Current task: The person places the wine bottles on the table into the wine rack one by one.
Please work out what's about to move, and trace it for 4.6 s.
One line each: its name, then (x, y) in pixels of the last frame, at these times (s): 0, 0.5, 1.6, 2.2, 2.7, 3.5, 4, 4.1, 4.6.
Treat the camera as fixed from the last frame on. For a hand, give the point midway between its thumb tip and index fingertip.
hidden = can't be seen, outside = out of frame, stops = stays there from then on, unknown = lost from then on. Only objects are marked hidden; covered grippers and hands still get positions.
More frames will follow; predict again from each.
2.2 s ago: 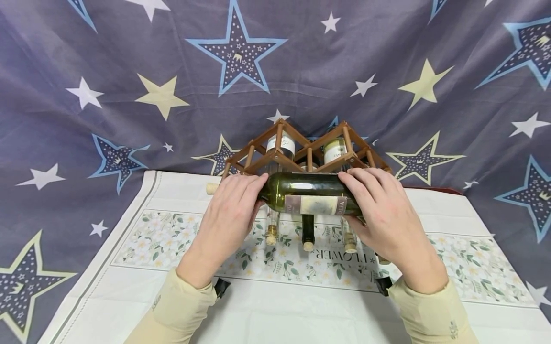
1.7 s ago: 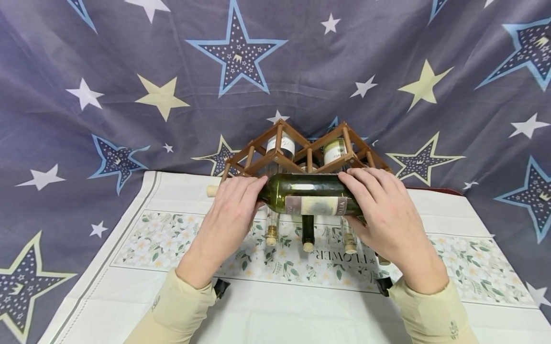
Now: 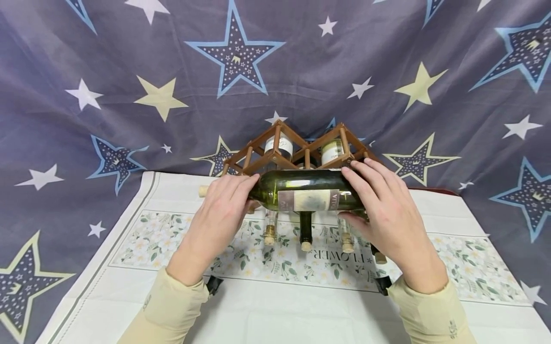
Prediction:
green wine bottle with mauve and cream label: (294, 192) (290, 191) (275, 189) (261, 190) (250, 191) (235, 193) (222, 196) (219, 198) (208, 202)
left hand: (250, 188) (246, 186) (230, 188) (217, 191) (206, 195) (190, 201) (179, 208) (177, 209) (165, 217)
right hand: (335, 193) (339, 193) (339, 193) (344, 196) (346, 198) (359, 203) (361, 208) (362, 209) (365, 213)

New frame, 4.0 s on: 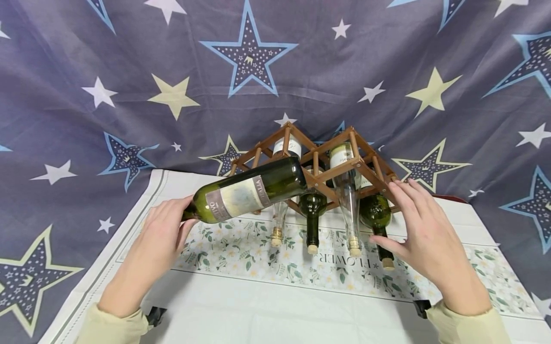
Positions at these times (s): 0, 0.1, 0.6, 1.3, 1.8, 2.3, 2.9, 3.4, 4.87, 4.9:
green wine bottle with mauve and cream label: (232, 197) (229, 198) (217, 202) (208, 212) (204, 222) (207, 229) (210, 230) (213, 228) (222, 231) (222, 231)
left hand: (190, 207) (187, 208) (175, 216) (167, 230) (165, 242) (168, 246) (174, 246) (178, 247) (193, 254) (194, 254)
right hand: (372, 213) (373, 214) (375, 218) (384, 223) (388, 227) (389, 229) stops

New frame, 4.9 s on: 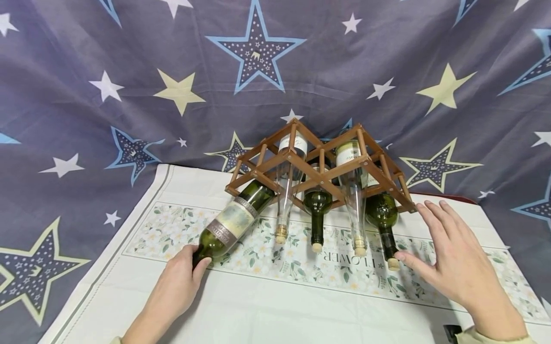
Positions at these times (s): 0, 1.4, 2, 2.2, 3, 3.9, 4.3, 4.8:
green wine bottle with mauve and cream label: (226, 227) (240, 224) (243, 222) (245, 221) (248, 216) (251, 212) (253, 208) (254, 204)
left hand: (198, 250) (221, 257) (226, 253) (228, 252) (230, 248) (237, 242) (239, 239) (242, 234)

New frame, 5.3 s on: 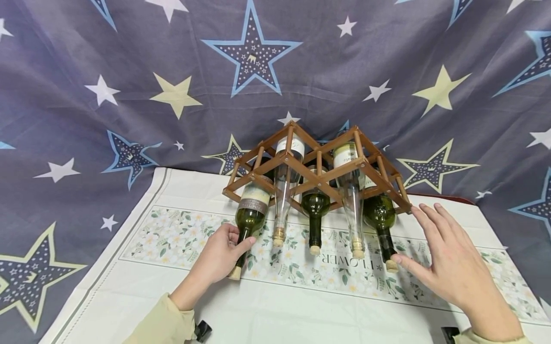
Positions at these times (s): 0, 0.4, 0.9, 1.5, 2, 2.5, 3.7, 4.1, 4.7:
green wine bottle with mauve and cream label: (252, 204) (253, 203) (254, 201) (255, 197) (256, 194) (256, 193) (257, 190) (258, 190) hidden
left hand: (241, 234) (241, 232) (242, 229) (243, 223) (245, 218) (246, 214) (247, 208) (247, 208) unknown

